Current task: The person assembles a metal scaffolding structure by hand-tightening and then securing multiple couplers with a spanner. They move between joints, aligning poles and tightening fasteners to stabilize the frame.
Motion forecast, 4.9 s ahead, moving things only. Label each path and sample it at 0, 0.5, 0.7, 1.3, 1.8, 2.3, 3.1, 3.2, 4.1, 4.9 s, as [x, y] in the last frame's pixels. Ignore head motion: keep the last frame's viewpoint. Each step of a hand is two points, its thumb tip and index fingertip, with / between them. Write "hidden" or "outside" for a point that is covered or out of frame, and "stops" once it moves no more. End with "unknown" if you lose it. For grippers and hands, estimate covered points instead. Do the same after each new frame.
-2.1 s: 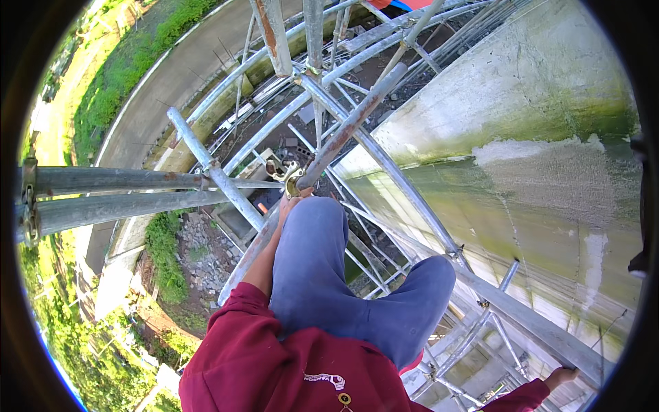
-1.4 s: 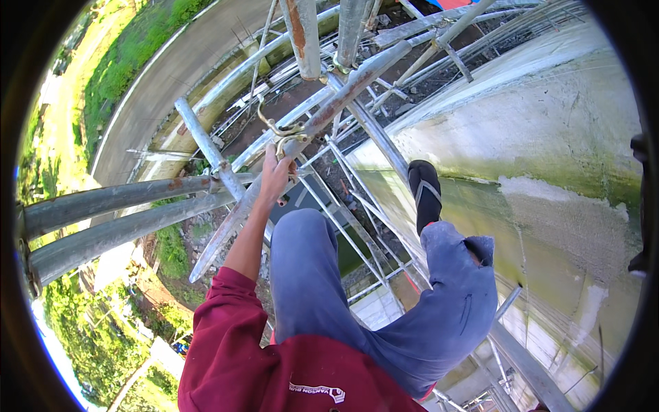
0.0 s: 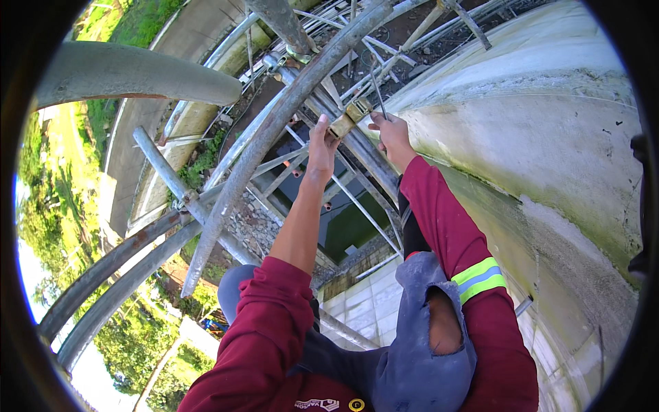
brass-coloured scaffold coupler: [346, 121] [346, 119] [349, 121] [356, 126] [342, 135] [343, 138] [330, 139] [331, 137] [335, 131] [337, 124]
steel ring spanner: [380, 100] [333, 100] [341, 103] [353, 109] [361, 98] [350, 121] [395, 100] [404, 101] [395, 89] [405, 43]
short rust-stained scaffold pole: [274, 122] [274, 122] [274, 122] [274, 122] [274, 122] [274, 122] [274, 122] [274, 122] [274, 122] [285, 138]
left hand: [322, 117]/[331, 118] [333, 112]/[318, 127] [338, 110]/[320, 127] [358, 128]/[343, 108] [335, 142]/[324, 120] [341, 143]/[323, 129] [320, 151]/[312, 147] [320, 147]/[311, 140] [337, 149]/[320, 143] [362, 123]/[351, 144]
right hand: [372, 111]/[369, 114] [340, 123]/[334, 133] [337, 119]/[328, 129] [349, 120]/[343, 125] [354, 109]/[351, 118] [348, 119]/[347, 130] [385, 112]/[390, 124] [387, 121]/[397, 129] [380, 92]/[376, 91] [369, 35]/[381, 45]

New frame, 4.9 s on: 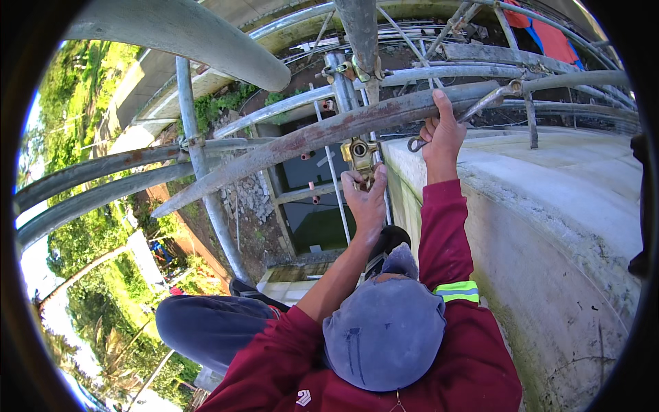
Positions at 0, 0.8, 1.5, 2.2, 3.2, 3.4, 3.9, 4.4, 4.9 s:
brass-coloured scaffold coupler: [360, 154] [358, 175] [358, 148] [345, 109] [337, 88] [342, 90] [339, 86] [339, 85] [345, 93]
steel ring spanner: [462, 117] [457, 157] [454, 123] [433, 68] [372, 86] [376, 88] [375, 82] [374, 81] [413, 138]
short rust-stained scaffold pole: [309, 139] [314, 159] [313, 141] [297, 114] [315, 108] [319, 108] [318, 103] stops
left hand: [383, 166]/[363, 179] [363, 169]/[366, 157] [354, 134]/[358, 130] [343, 99]/[347, 98] [328, 63]/[322, 60] [334, 64]/[329, 60] [332, 69]/[331, 61] [337, 67]/[333, 63] [338, 75]/[328, 64]
right hand: [436, 92]/[441, 106] [439, 133]/[440, 146] [433, 100]/[434, 110] [406, 50]/[410, 63] [335, 96]/[359, 104] [341, 97]/[365, 105] [339, 92]/[362, 103] [339, 93]/[362, 103] [396, 128]/[389, 131]

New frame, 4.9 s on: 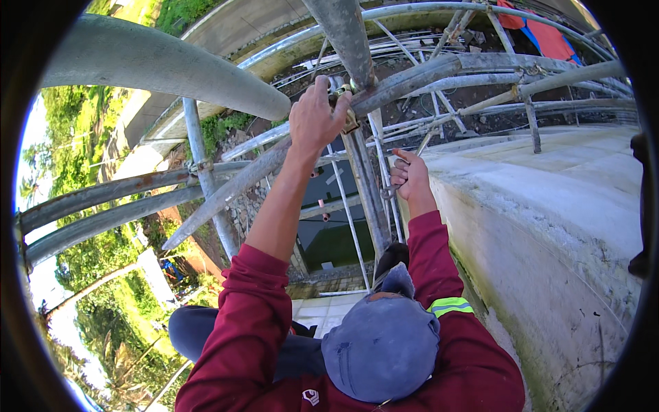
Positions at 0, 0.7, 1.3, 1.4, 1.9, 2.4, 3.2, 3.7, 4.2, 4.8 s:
brass-coloured scaffold coupler: [347, 115] [345, 121] [336, 120] stops
steel ring spanner: [417, 154] [368, 131] [364, 125] stops
right hand: [400, 145]/[393, 150] [363, 115]/[355, 127] [358, 110]/[356, 117] [358, 110]/[357, 117] [354, 108]/[357, 117] stops

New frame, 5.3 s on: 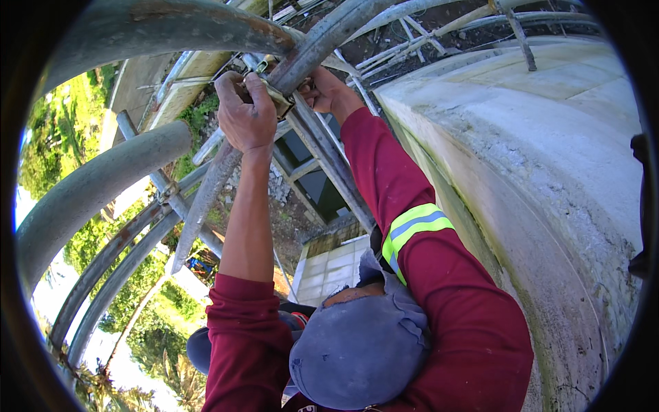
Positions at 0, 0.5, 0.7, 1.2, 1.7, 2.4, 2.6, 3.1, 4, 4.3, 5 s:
brass-coloured scaffold coupler: [276, 98] [274, 99] [277, 98] [273, 99] [282, 96] [276, 101] [275, 104] [303, 73] [264, 37] [271, 35] [300, 48]
steel ring spanner: [310, 84] [308, 85] [310, 85] [307, 84] [314, 83] [330, 72] [382, 85] [511, 343] hidden hidden hidden
left hand: [254, 77]/[241, 81] [254, 77]/[238, 80] [256, 78]/[239, 81] [253, 78]/[236, 81] [259, 74]/[245, 79] [259, 74]/[246, 78] [260, 73]/[245, 71] [263, 55]/[249, 43] [272, 37]/[257, 30] [270, 15]/[259, 23] [286, 26]/[282, 28]
right hand: [295, 72]/[301, 78] [293, 72]/[297, 77] [295, 70]/[299, 76] [295, 72]/[298, 78] [299, 71]/[300, 78] [319, 72]/[314, 83] [369, 89]/[368, 98] [487, 339]/[475, 328] unknown

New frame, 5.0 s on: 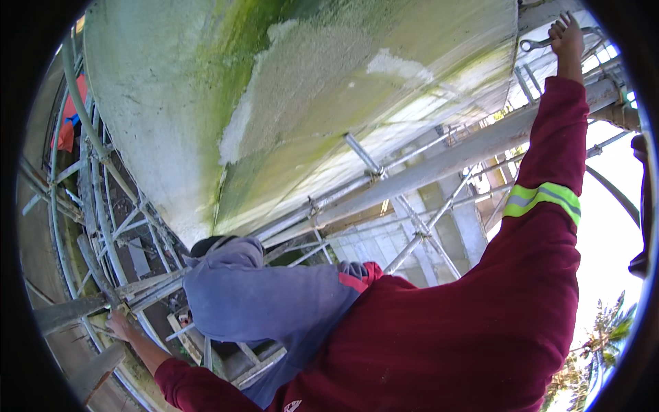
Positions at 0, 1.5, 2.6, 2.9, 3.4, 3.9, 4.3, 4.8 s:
brass-coloured scaffold coupler: [119, 306] [108, 306] [122, 328] stops
steel ring spanner: [558, 39] outside outside [231, 405] [228, 346] [248, 363] [248, 366] [246, 372]
brass-coloured scaffold coupler with rusty bolts: hidden [280, 56] outside [248, 406] [243, 385] [248, 382] [249, 380] [254, 383]
left hand: [108, 312]/[110, 315] [108, 305]/[105, 308] outside outside [252, 402]/[249, 393] [248, 395]/[248, 386] [247, 389]/[244, 382] [252, 391]/[247, 379]
right hand: [566, 19]/[559, 20] [269, 63]/[270, 27] outside/[238, 408] [250, 400]/[236, 402] [226, 362]/[226, 360] [232, 379]/[240, 379] [234, 379]/[239, 379] [237, 385]/[242, 382]

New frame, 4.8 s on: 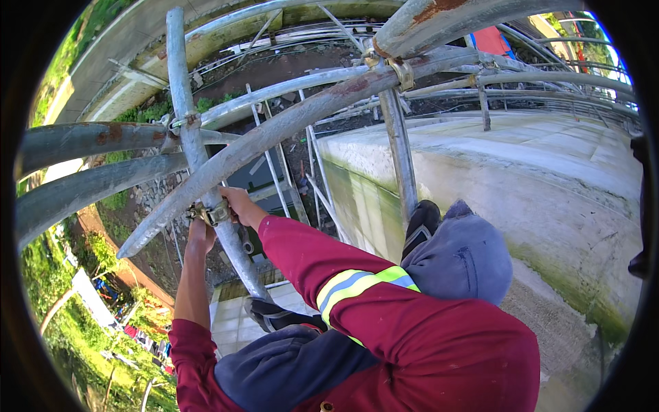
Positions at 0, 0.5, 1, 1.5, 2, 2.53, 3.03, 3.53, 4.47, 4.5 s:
steel ring spanner: [233, 211] [240, 203] [253, 207] [255, 211] [250, 210] [220, 216] [203, 222] [269, 171] [278, 171] [279, 171]
short rust-stained scaffold pole: [288, 122] [288, 122] [288, 122] [288, 122] [288, 122] [288, 122] [288, 122] [273, 123] [277, 134] [278, 135]
brass-coloured scaffold coupler with rusty bolts: [211, 213] [211, 215] [217, 209] [219, 209] [216, 215] [206, 235] [206, 240] [216, 228] [203, 215] [202, 214]
left hand: [198, 203]/[215, 201] [203, 208]/[214, 203] [204, 204]/[213, 198] [206, 205]/[210, 199] [195, 216]/[197, 209] [216, 241]/[204, 244] [219, 242]/[207, 239] [229, 247]/[218, 251] [212, 209]/[203, 212] [211, 212]/[203, 213]
right hand: [215, 190]/[219, 200] [226, 189]/[233, 198] [230, 193]/[236, 199] [234, 200]/[237, 200] [235, 198]/[235, 202] [212, 221]/[206, 215] [208, 226]/[201, 220] [244, 146]/[256, 148] [251, 151]/[265, 143] [251, 151]/[265, 142]

